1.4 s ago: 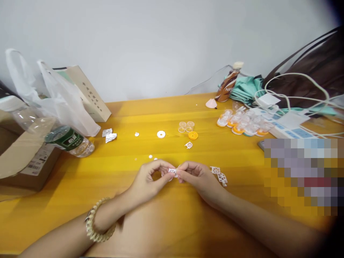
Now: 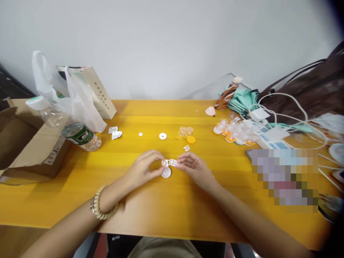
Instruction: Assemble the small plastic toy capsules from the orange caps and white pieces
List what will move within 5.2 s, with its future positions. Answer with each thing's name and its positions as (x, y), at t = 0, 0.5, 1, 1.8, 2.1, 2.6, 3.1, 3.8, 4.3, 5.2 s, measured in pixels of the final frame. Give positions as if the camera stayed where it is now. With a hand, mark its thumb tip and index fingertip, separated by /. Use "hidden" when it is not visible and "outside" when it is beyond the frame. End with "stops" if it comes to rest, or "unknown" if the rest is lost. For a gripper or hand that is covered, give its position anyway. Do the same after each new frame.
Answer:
white lattice piece with prongs: (165, 163) (165, 168) (166, 169) (166, 170) (166, 171) (167, 167) (160, 158) (170, 151) (172, 153) (171, 155)
white lattice piece: (173, 163) (175, 164) (172, 165) (171, 169) (171, 170) (169, 167) (161, 158) (171, 151) hidden hidden
orange cap with white insert: (166, 173) (166, 173) (166, 173) (166, 173) (166, 173) (166, 173) (169, 163) (172, 155) stops
left hand: (164, 167)/(165, 161) (160, 174)/(166, 166) (165, 174)/(168, 166) (166, 175)/(171, 167) (168, 176)/(172, 168) (169, 169)/(168, 166) (160, 160)/(161, 153) (169, 152)/(173, 150) (172, 154)/(176, 153) (174, 155)/(175, 154)
right hand: (177, 165)/(180, 161) (178, 166)/(177, 163) (176, 168)/(174, 165) (174, 171)/(172, 168) (173, 171)/(172, 169) (172, 170)/(171, 167) (169, 168)/(168, 159) (170, 159)/(171, 152) (170, 159)/(170, 152) (171, 160)/(172, 155)

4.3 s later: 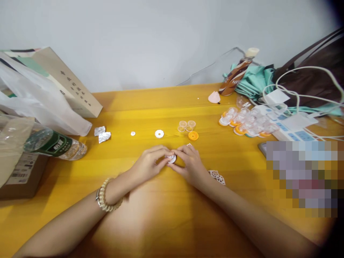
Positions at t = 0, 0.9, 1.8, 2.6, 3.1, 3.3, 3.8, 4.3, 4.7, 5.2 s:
white lattice piece with prongs: (170, 157) (170, 158) (175, 158) (168, 159) (167, 163) stops
orange cap with white insert: (172, 158) (172, 159) (175, 158) (174, 160) (174, 164) (174, 164) (174, 167) stops
clear plastic cup: (182, 127) (182, 127) (174, 124) (158, 158) (163, 162) (164, 161) (164, 163) (165, 161) (164, 162) (168, 162)
left hand: (170, 159)/(176, 157) (173, 159)/(174, 157) (177, 128)/(176, 123) (161, 163)/(157, 151) (167, 169)/(160, 159) (165, 167)/(162, 157) (164, 166)/(166, 150) (162, 166)/(167, 153) (163, 167)/(165, 157) (163, 163)/(166, 153)
right hand: (169, 162)/(169, 153) (170, 163)/(171, 157) (171, 164)/(173, 156) (170, 169)/(169, 154) (168, 171)/(167, 160) (169, 172)/(166, 161) (169, 173)/(167, 164) (170, 171)/(170, 162) (171, 173)/(171, 164) (169, 173)/(171, 166)

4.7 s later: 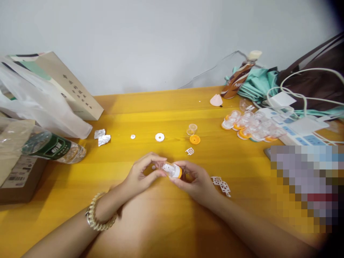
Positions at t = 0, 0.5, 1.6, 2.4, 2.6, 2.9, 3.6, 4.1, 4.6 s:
orange cap with white insert: (177, 171) (176, 172) (174, 174) (173, 179) (175, 174) stops
clear plastic cup: (164, 168) (168, 168) (167, 169) (169, 171) (170, 166) (168, 169) (170, 168) stops
left hand: (163, 173)/(165, 162) (163, 169)/(166, 158) (170, 171)/(163, 168) (166, 173)/(175, 161) (166, 172)/(170, 154) (166, 172)/(173, 158) (164, 160)/(171, 153) (174, 180)/(180, 168) (176, 178)/(181, 167)
right hand: (171, 179)/(171, 169) (169, 179)/(171, 171) (169, 181)/(168, 179) (173, 178)/(172, 184) (173, 176)/(173, 180) (171, 180)/(170, 179) (175, 176)/(173, 181) (180, 172)/(171, 183) (178, 174)/(169, 178)

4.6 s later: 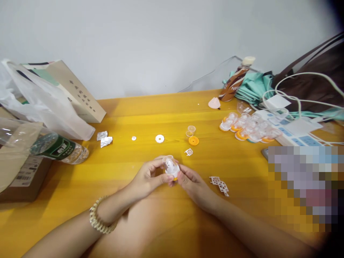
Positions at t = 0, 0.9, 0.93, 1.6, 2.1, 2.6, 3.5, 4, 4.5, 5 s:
orange cap with white insert: (174, 174) (192, 159) (199, 155) (231, 140) (231, 133) hidden hidden hidden hidden hidden
clear plastic cup: (171, 166) (191, 158) (198, 153) (231, 137) (232, 131) hidden hidden hidden hidden hidden
small white gear: (134, 138) (134, 138) (134, 138) (134, 138) (134, 138) (134, 138) (172, 172) (172, 172) (172, 172) hidden
white disc with center hole: (160, 139) (160, 139) (160, 139) (160, 139) (160, 139) (160, 139) (159, 139) (172, 168) (172, 172) (172, 172)
left hand: (175, 176)/(180, 166) (169, 171)/(173, 152) (167, 169)/(173, 152) (165, 171)/(178, 173) (174, 192)/(190, 191) (134, 138)/(134, 133) (161, 146)/(159, 137) (172, 173)/(174, 163) (136, 165)/(138, 164) (134, 166)/(134, 171)
right hand: (177, 172)/(168, 176) (184, 162)/(183, 150) (190, 157)/(188, 147) (223, 139)/(232, 133) (231, 133)/(242, 132) (192, 162)/(190, 161) (188, 167)/(183, 167) (188, 167)/(183, 166) (188, 168)/(184, 168) (171, 180)/(170, 167)

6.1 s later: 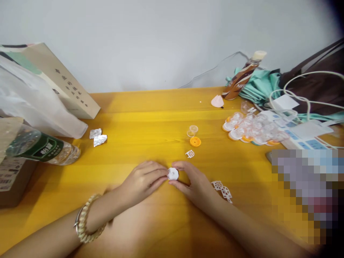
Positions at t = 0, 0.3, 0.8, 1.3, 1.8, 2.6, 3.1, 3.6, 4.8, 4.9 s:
white disc with center hole: (173, 173) (172, 173) (172, 172) (172, 172) (171, 171) (171, 172) (170, 175) (169, 179) stops
left hand: (165, 179)/(172, 173) (167, 179)/(173, 172) (165, 179)/(173, 173) (165, 179)/(172, 174) (164, 180)/(172, 174) (147, 165)/(148, 167) (158, 173)/(161, 174) (164, 181)/(170, 179) (154, 175)/(156, 166) (152, 173)/(152, 167)
right hand: (173, 179)/(173, 168) (173, 179)/(174, 171) (176, 177)/(172, 174) (177, 177)/(172, 174) (177, 177)/(172, 175) (177, 180)/(175, 170) (174, 181)/(171, 172) (172, 185)/(169, 174) (173, 189)/(172, 168) (175, 187)/(171, 170)

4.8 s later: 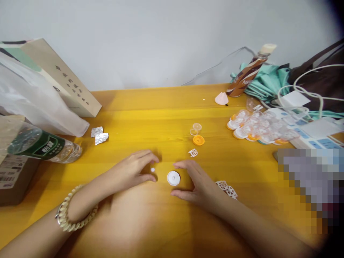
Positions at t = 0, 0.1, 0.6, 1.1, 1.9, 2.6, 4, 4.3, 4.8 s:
left hand: (156, 174)/(159, 165) (154, 172)/(155, 166) (159, 176)/(161, 178) (166, 185)/(172, 183) (164, 190)/(169, 186) (171, 188)/(167, 175) (165, 178)/(168, 180) (165, 179)/(167, 181) (167, 179)/(171, 182)
right hand: (175, 189)/(175, 168) (177, 187)/(174, 169) (178, 183)/(173, 172) (177, 184)/(174, 170) (179, 185)/(174, 172) (180, 187)/(169, 171) (174, 186)/(171, 180) (175, 186)/(171, 179) (175, 187)/(171, 177)

